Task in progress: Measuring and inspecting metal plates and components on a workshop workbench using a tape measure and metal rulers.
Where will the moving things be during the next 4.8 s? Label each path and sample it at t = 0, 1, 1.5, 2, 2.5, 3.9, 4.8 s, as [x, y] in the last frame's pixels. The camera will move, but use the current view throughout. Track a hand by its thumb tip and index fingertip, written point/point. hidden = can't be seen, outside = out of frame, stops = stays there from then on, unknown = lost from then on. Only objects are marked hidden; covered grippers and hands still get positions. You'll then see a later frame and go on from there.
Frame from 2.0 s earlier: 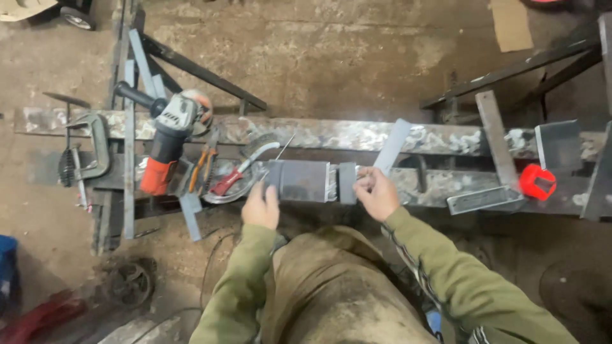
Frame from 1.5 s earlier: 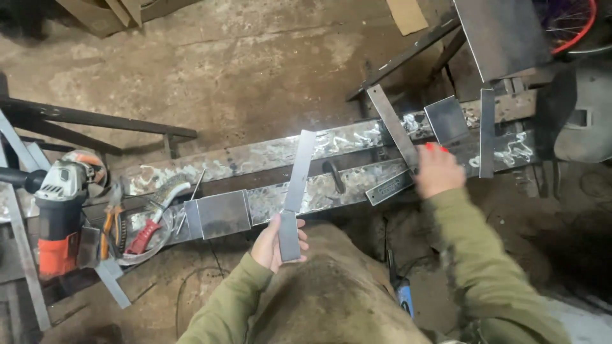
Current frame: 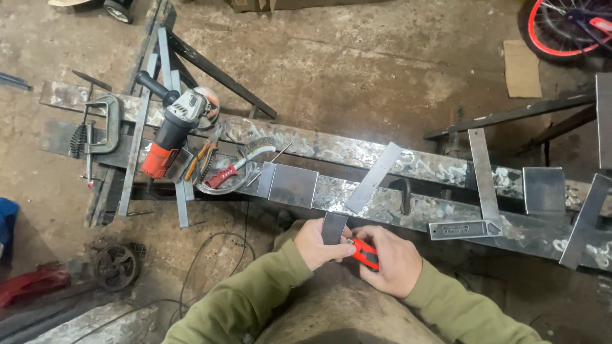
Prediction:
small narrow steel plate: [333, 229] [321, 227] [317, 227] [319, 228] [318, 228] [327, 228] [332, 246]
red tape measure: [364, 254] [396, 221] [392, 213] [393, 212] [393, 213] [396, 230] [422, 213]
left hand: [352, 249]/[348, 235] [337, 249]/[339, 226] [332, 246]/[334, 226] [333, 245]/[335, 226] [332, 245]/[334, 228] [342, 247]/[344, 232] [339, 243]/[342, 238]
right hand: [363, 265]/[362, 231] [399, 234]/[387, 210] [397, 222]/[384, 206] [398, 221]/[385, 204] [396, 225]/[385, 206] [399, 236]/[392, 207] [419, 217]/[421, 202]

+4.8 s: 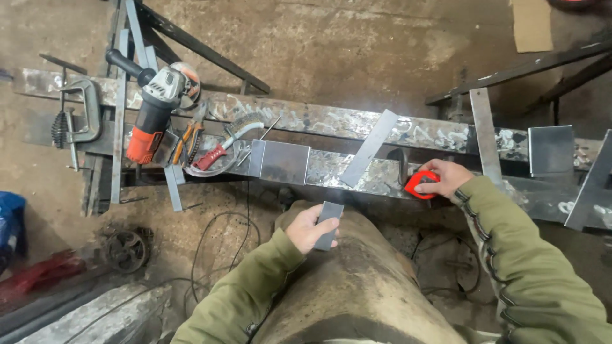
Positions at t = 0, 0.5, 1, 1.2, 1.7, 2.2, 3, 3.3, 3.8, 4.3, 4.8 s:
small narrow steel plate: [328, 225] [332, 223] [316, 206] [302, 198] [316, 170] [313, 156] [309, 157] [308, 158] stops
left hand: [334, 222]/[339, 216] [328, 216]/[334, 211] [308, 196]/[315, 193] [296, 189]/[303, 185] [280, 188]/[290, 142] [271, 167]/[268, 132] [300, 131]/[284, 144] [298, 126]/[283, 146] [295, 126]/[282, 147] [295, 126]/[276, 149] [294, 125]/[280, 145]
right hand: [419, 189]/[420, 174] [426, 187]/[427, 168] [341, 212]/[338, 195] [304, 208]/[302, 196] [318, 179]/[324, 174] [315, 166]/[320, 154] [309, 165]/[316, 150] [308, 166]/[315, 152] [308, 170]/[314, 157] stops

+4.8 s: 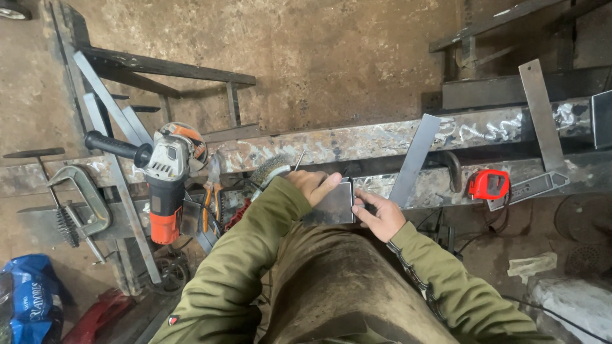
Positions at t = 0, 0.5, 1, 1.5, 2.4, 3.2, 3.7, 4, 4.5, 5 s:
left hand: [338, 179]/[320, 192] [338, 177]/[316, 193] [339, 176]/[321, 190] [339, 176]/[316, 193] [328, 242]/[314, 184] [297, 231]/[276, 216] [297, 233]/[277, 218] [294, 230]/[276, 218] [289, 225]/[277, 219] [289, 226]/[285, 225]
right hand: [356, 210]/[355, 190] [355, 210]/[355, 191] [355, 210]/[355, 192] [354, 210]/[354, 192] [354, 217]/[351, 178] [350, 217]/[352, 180] stops

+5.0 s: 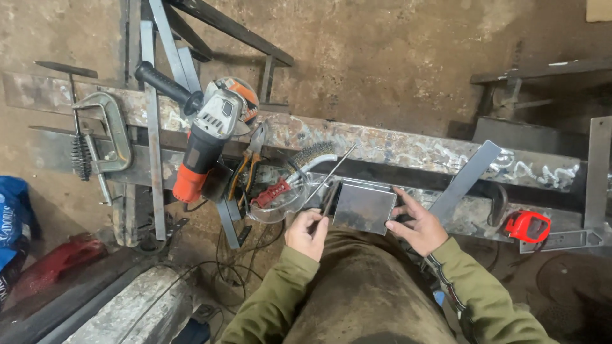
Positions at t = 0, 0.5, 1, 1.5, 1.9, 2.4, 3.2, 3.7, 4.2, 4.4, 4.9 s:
small narrow steel plate: [331, 199] [337, 197] [340, 196] stops
left hand: [326, 218]/[321, 216] [336, 210]/[333, 200] [340, 209]/[337, 197] [342, 208]/[340, 192] [346, 208]/[342, 190] [347, 229]/[344, 169] [348, 226]/[352, 173] [348, 226]/[353, 172] [349, 227]/[353, 170] [354, 229]/[347, 168] [346, 196]/[343, 183]
right hand: [390, 225]/[397, 188] [391, 223]/[398, 186] [392, 221]/[399, 186] [394, 221]/[402, 188] [391, 225]/[405, 186] [383, 234]/[411, 181] [385, 232]/[403, 183] [385, 232]/[403, 183] [383, 232]/[408, 181] [383, 232]/[413, 184] [399, 212]/[403, 194]

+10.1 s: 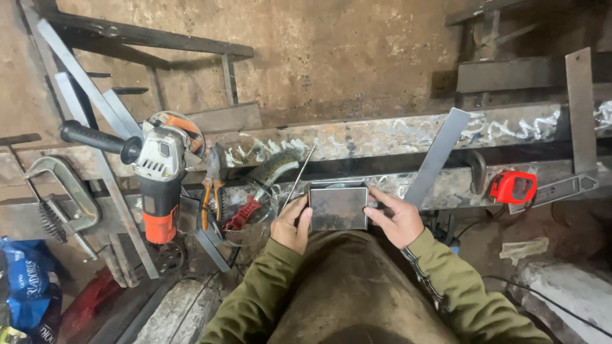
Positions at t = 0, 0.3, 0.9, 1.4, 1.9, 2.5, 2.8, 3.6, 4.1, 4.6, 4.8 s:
left hand: [309, 211]/[307, 195] [306, 215]/[305, 200] [309, 224]/[305, 208] stops
right hand: [369, 212]/[370, 188] [371, 216]/[371, 195] [371, 226]/[370, 205] [371, 229]/[370, 205] [368, 232]/[369, 206] [364, 215]/[370, 209] [364, 215]/[370, 211] [363, 213]/[370, 211] [368, 218]/[370, 210] stops

